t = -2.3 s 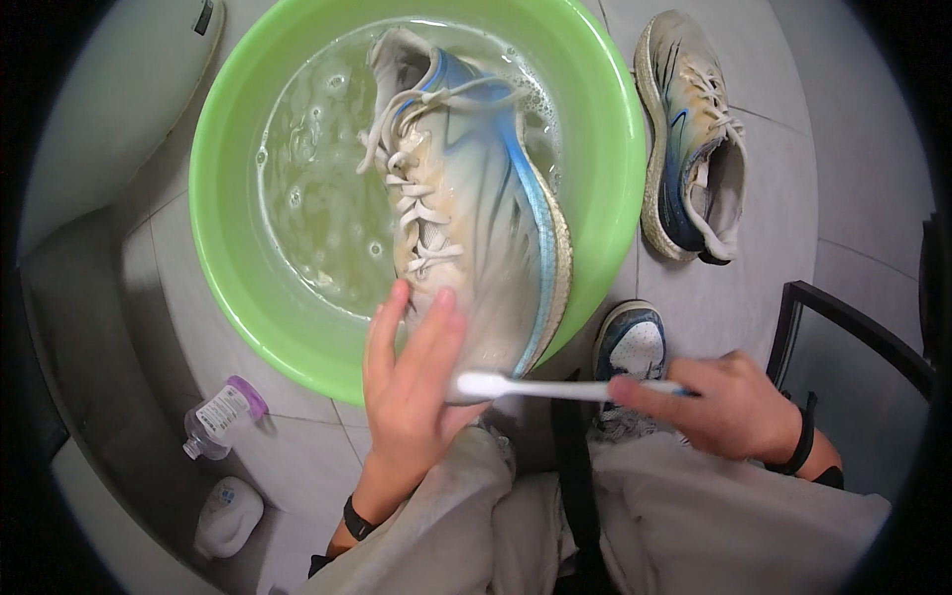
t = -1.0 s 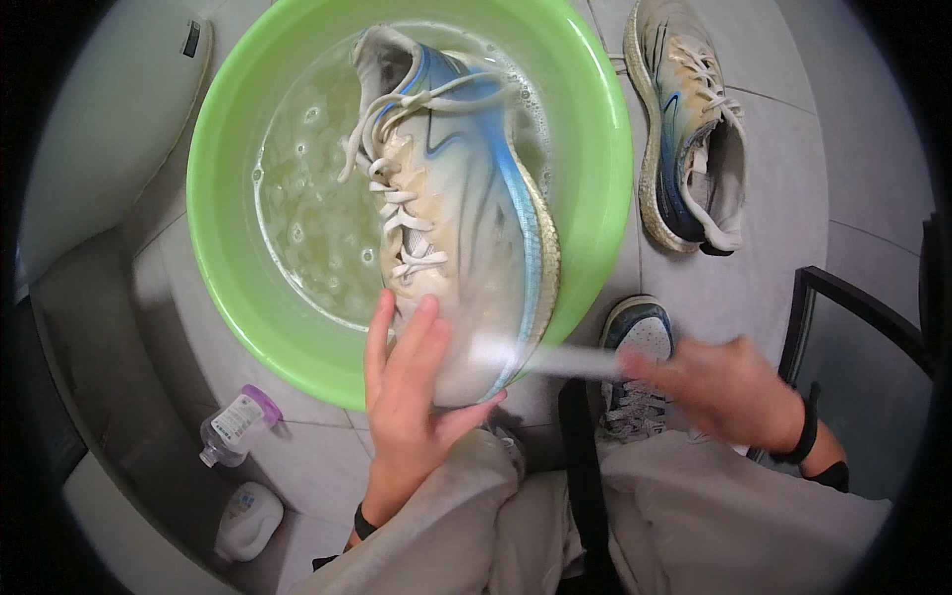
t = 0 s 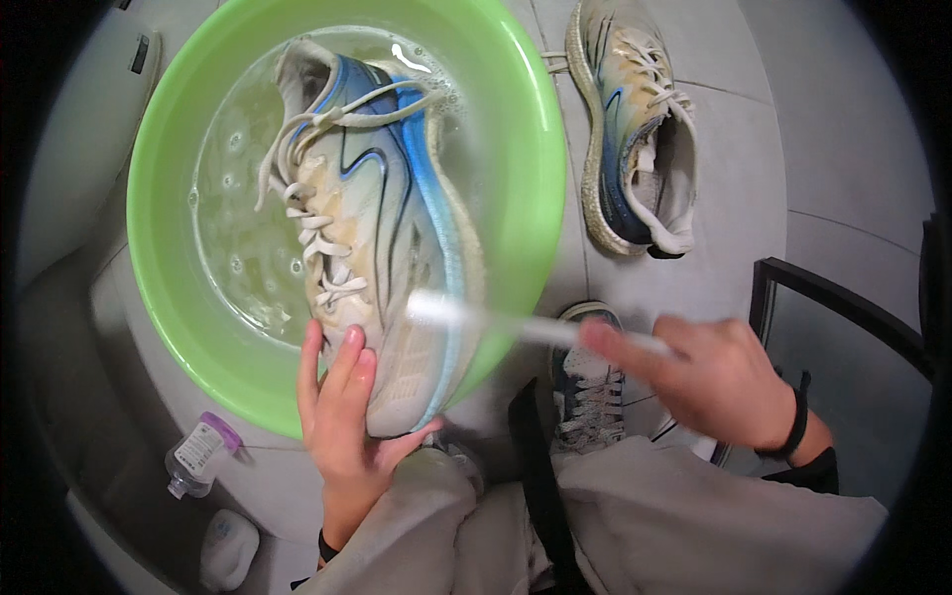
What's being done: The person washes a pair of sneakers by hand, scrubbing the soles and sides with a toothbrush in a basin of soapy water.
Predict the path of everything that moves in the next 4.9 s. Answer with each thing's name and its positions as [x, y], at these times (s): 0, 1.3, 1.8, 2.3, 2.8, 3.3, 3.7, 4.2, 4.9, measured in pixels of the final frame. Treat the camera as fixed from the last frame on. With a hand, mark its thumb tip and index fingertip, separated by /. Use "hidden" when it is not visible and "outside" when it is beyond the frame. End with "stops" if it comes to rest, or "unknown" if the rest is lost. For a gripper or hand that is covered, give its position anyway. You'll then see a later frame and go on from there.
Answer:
white and blue sneaker: [382, 235] [326, 188] [326, 188] [326, 188] [314, 169] [336, 158] [328, 180] [264, 177] [294, 193]
white toothbrush: [543, 329] [543, 381] [516, 316] [520, 317] [533, 308] [525, 308] [524, 303] [640, 121] [404, 134]
left hand: [440, 414]/[375, 344] [314, 460]/[216, 378] [305, 429]/[211, 388] [242, 365]/[178, 323] [334, 274]/[309, 189] [366, 259]/[350, 183] [311, 282]/[297, 213] [271, 340]/[245, 267] [318, 289]/[256, 230]
right hand: [659, 402]/[572, 384] [631, 399]/[566, 377] [623, 363]/[552, 322] [612, 367]/[552, 321] [607, 366]/[560, 312] [596, 364]/[553, 308] [593, 360]/[553, 303] [741, 204]/[692, 128] [472, 173]/[481, 148]

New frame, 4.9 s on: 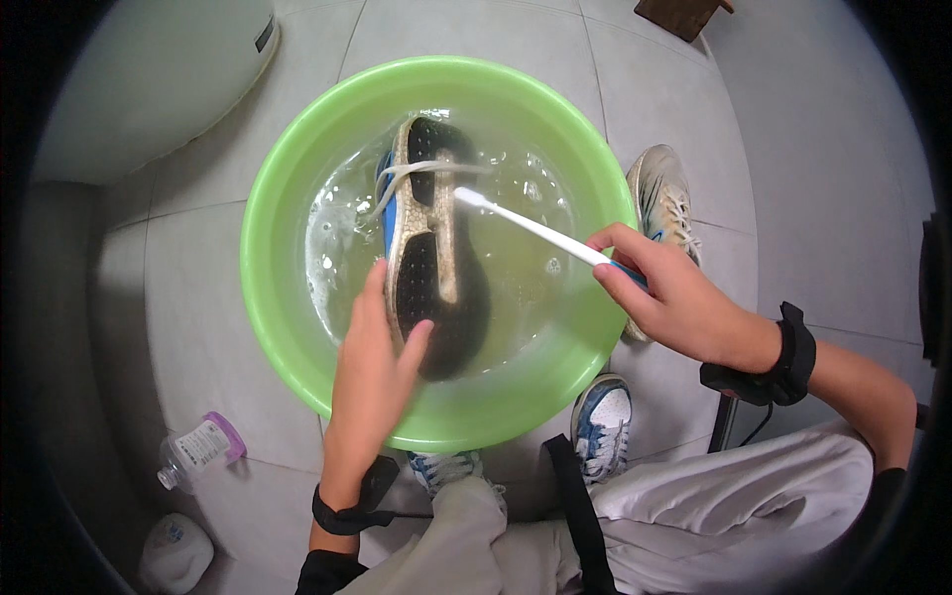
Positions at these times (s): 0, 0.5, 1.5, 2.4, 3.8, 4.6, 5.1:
white and blue sneaker: [434, 245] [458, 254] [478, 261] [456, 309] hidden [476, 309] [484, 307]
white toothbrush: [558, 238] [559, 288] [549, 272] [548, 317] [573, 283] [594, 230] [576, 268]
left hand: [425, 327]/[382, 263] [442, 339]/[408, 277] [450, 352]/[414, 297] [417, 375]/[404, 324] unknown
right hand: [602, 273]/[597, 259] [622, 327]/[594, 291] [621, 334]/[577, 276] [640, 329]/[579, 303] [632, 272]/[587, 257] [634, 221]/[611, 208] [602, 263]/[593, 251]

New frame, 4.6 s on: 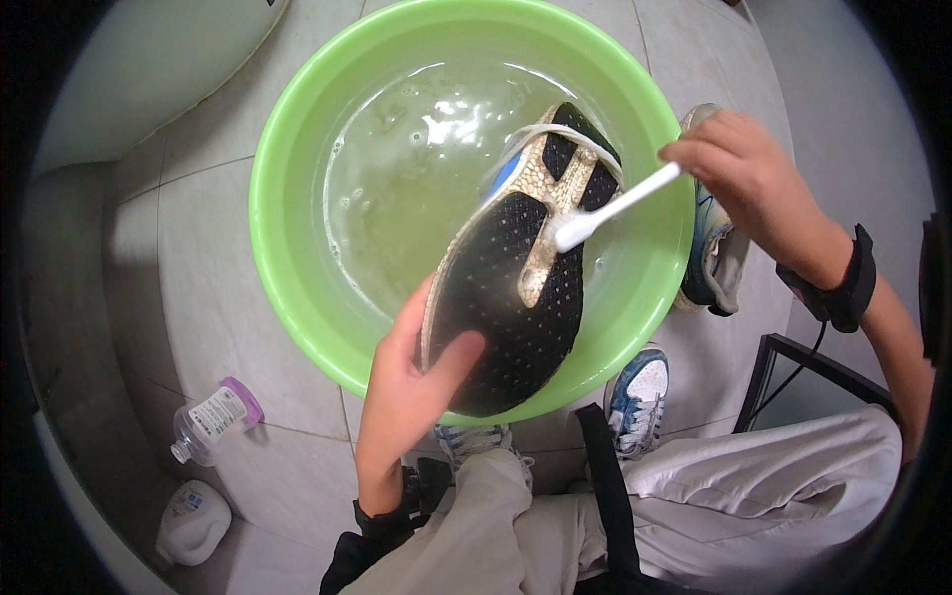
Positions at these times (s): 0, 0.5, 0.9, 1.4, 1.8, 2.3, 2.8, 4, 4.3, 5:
white toothbrush: [652, 183] [630, 224] [620, 216] [636, 209] [621, 216] [645, 165] [636, 170] [656, 168] [632, 162] [646, 179]
left hand: [480, 336]/[456, 267] [492, 337]/[464, 266] [500, 340]/[476, 267] [486, 337]/[462, 266] unknown
right hand: [695, 177]/[671, 160] [660, 221]/[650, 207] [649, 209]/[644, 201] [668, 203]/[658, 196] [650, 209]/[634, 202] [676, 168]/[661, 157] [667, 157]/[661, 156] [694, 158]/[670, 145] [664, 151]/[637, 132] [700, 183]/[664, 144]

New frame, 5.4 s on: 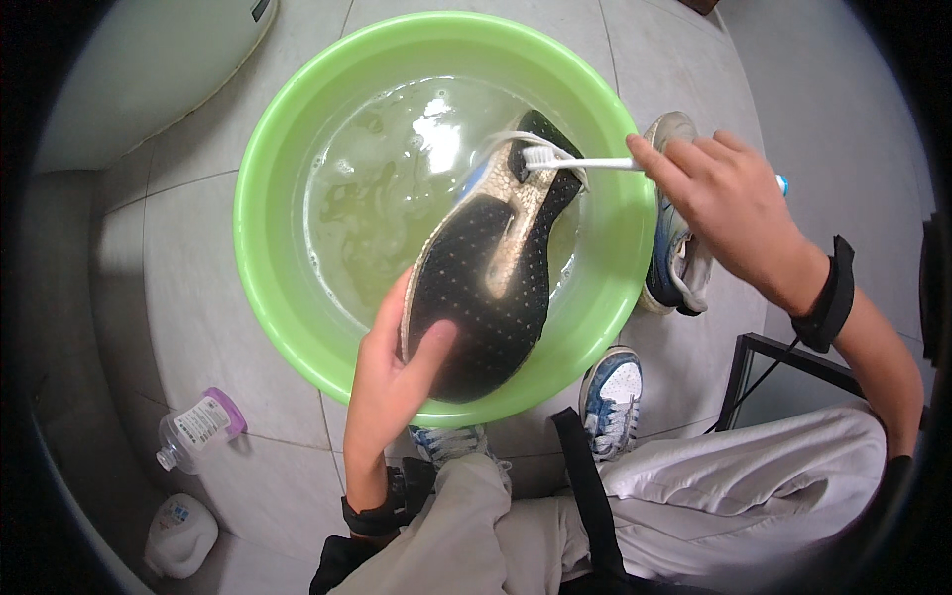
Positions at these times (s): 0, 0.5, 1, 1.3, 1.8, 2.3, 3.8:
white and blue sneaker: [489, 259] [487, 258] [441, 235] [408, 204] [461, 237] [513, 289] [485, 308]
white toothbrush: [625, 164] [607, 191] [643, 79] [599, 135] [647, 130] [621, 175] [691, 203]
left hand: [450, 325]/[428, 264] [453, 325]/[427, 262] [395, 376]/[370, 281] [357, 352]/[375, 301] [414, 362]/[428, 359] [433, 408]/[405, 362] [308, 341]/[312, 310]
right hand: [677, 185]/[646, 148] [640, 194]/[639, 183] [669, 111]/[663, 117] [586, 107]/[576, 142] [627, 67]/[616, 145] [661, 208]/[654, 231] [696, 246]/[677, 243]

